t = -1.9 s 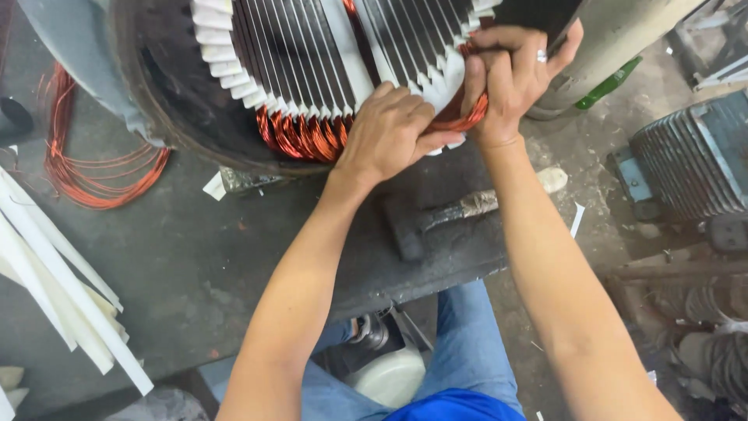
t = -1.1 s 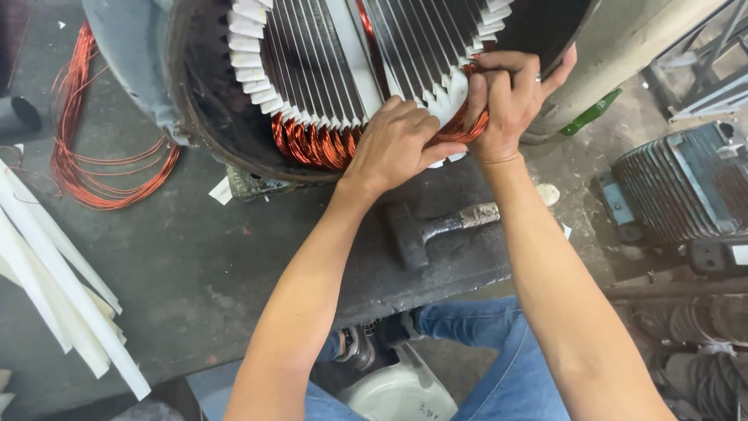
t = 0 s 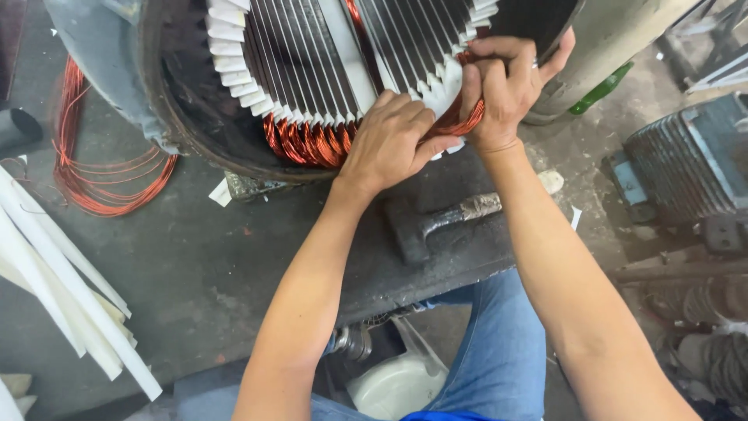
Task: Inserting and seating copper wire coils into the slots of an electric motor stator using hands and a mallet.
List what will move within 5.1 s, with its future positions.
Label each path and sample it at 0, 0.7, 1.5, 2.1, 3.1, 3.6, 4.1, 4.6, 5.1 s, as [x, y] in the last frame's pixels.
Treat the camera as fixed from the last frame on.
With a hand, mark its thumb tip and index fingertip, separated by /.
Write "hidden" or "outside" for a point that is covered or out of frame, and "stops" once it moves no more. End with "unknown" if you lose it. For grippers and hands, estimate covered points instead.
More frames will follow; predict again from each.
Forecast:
copper wire coil: [463, 126] [459, 129] [460, 127] [462, 128] [453, 124] [449, 128] [448, 126] [450, 123] [446, 128]
left hand: [460, 146]/[422, 136] [458, 140]/[418, 131] [460, 142]/[416, 129] [462, 145]/[417, 131] [457, 148]/[425, 139] [453, 151]/[419, 147] [437, 140]/[408, 159] [451, 146]/[424, 140] [406, 131]/[416, 144]
right hand: [476, 69]/[478, 82] [482, 62]/[479, 70] [479, 63]/[481, 71] [484, 60]/[480, 72] [456, 146]/[456, 114] [454, 148]/[473, 117] [449, 128]/[476, 112] [459, 136]/[478, 117] [467, 145]/[481, 128]

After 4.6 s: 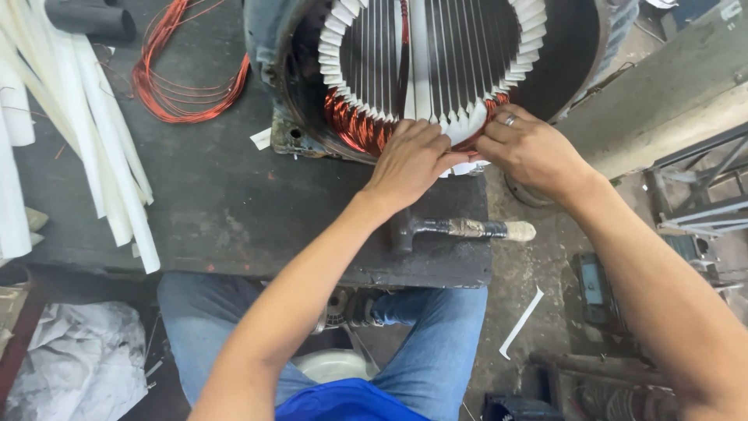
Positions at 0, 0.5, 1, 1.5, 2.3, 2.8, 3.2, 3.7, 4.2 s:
copper wire coil: [467, 146] [462, 151] [483, 138] [419, 149] [459, 145] [425, 146] [417, 137] stops
left hand: [463, 160]/[444, 152] [431, 144]/[434, 158] [431, 138]/[422, 161] [410, 141]/[412, 145] [440, 143]/[432, 148] [430, 145]/[421, 149] [420, 130]/[419, 154] [415, 144]/[420, 149] [412, 146]/[417, 144]
right hand: [471, 158]/[489, 150] [475, 165]/[489, 158] [442, 178]/[444, 163] [427, 151]/[437, 156] [449, 163]/[454, 166] [432, 159]/[439, 160] [425, 149]/[428, 157] [423, 150]/[425, 153] [423, 147]/[424, 148]

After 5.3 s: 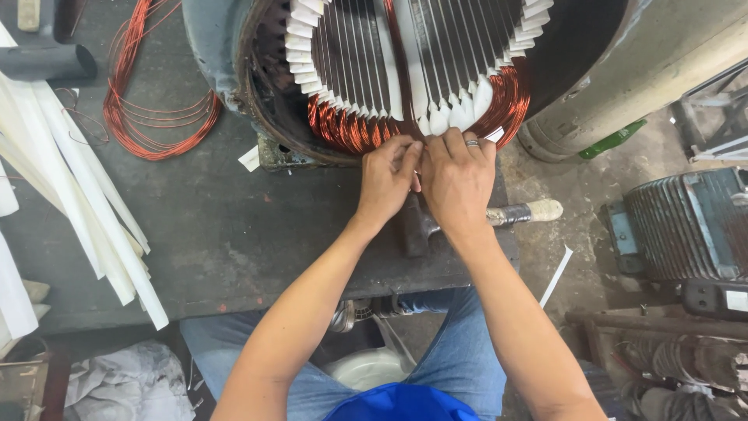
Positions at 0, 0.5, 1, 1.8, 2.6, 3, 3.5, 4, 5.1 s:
left hand: [418, 146]/[424, 145] [419, 146]/[425, 147] [421, 148]/[426, 148] [423, 146]/[423, 155] [419, 142]/[424, 147] [415, 139]/[420, 142] [413, 141]/[415, 132] [410, 143]/[412, 126] [416, 160]/[410, 128]

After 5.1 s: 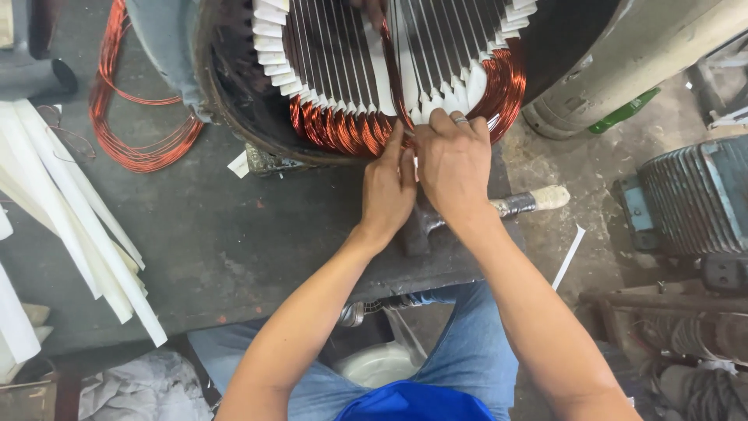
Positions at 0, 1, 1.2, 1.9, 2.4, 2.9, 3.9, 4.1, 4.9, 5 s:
copper wire coil: [409, 125] [405, 121] [403, 121] [407, 122] [412, 124] [412, 123] [408, 125] [410, 123] [427, 128] [430, 126]
left hand: [408, 156]/[400, 123] [416, 165]/[408, 123] [416, 168]/[409, 124] [408, 147]/[399, 118] [415, 160]/[409, 125] [411, 153]/[416, 126] [416, 162]/[409, 127] stops
right hand: [422, 139]/[423, 142] [417, 139]/[422, 140] [417, 136]/[415, 131] [425, 139]/[418, 126] [428, 145]/[420, 132] stops

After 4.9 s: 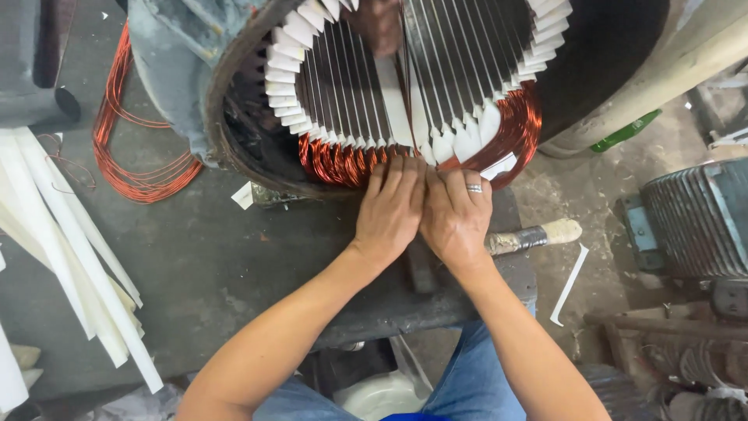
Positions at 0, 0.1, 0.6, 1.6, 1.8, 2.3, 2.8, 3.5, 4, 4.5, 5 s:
copper wire coil: [438, 166] [441, 164] [424, 157] [431, 160] [431, 160] [433, 165] [427, 157] [429, 164] [450, 169] [455, 168] [461, 170]
white insulating guide strip: [415, 91] [415, 91] [415, 91] [415, 91] [415, 91] [415, 91] [415, 91] [388, 63] [441, 83] [448, 341] [418, 311]
white insulating guide strip: [393, 94] [393, 94] [393, 94] [393, 94] [393, 94] [393, 94] [393, 94] [393, 94] [408, 97] [400, 391] [404, 323]
left hand: [416, 186]/[420, 162] [415, 185]/[421, 160] [417, 188]/[421, 160] [421, 189]/[425, 158] [422, 188]/[424, 159] [422, 187]/[427, 169] [423, 186]/[430, 168] [425, 185]/[435, 166] [427, 186]/[439, 161] [438, 178]/[442, 161] [466, 187]/[431, 170]
right hand: [430, 182]/[429, 172] [432, 181]/[429, 172] [433, 176]/[430, 166] [437, 181]/[432, 167] [437, 179]/[430, 166] [448, 179]/[435, 174] [441, 154]/[436, 143] [416, 121]/[429, 121] [463, 150]/[485, 162] outside [489, 359]/[486, 358]

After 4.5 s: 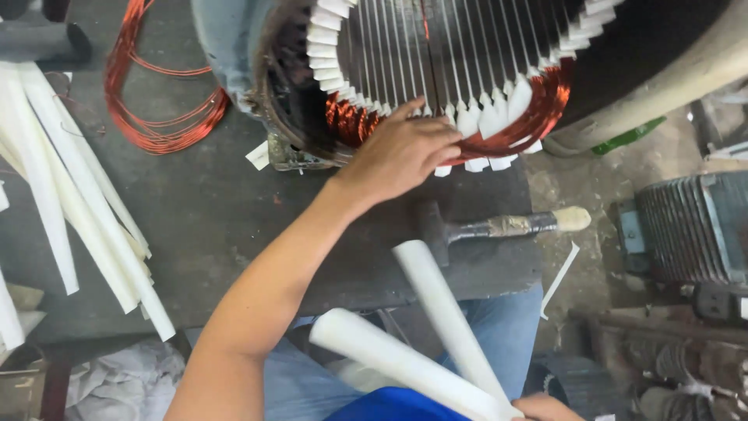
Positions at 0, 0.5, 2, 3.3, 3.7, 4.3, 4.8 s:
copper wire coil: [479, 146] [488, 147] [487, 149] [503, 138] stops
white insulating guide strip: [450, 322] [426, 288] [410, 282] [404, 266] stops
white insulating guide strip: [403, 365] [414, 295] [406, 290] [398, 305] stops
left hand: [462, 155]/[466, 139] [493, 164]/[454, 147] [458, 161]/[461, 137] [453, 160]/[461, 142] [444, 167]/[457, 144] stops
right hand: [500, 418]/outside [491, 341]/[487, 340] [410, 352]/[406, 339] [466, 161]/[471, 148] [460, 153]/[463, 152] stops

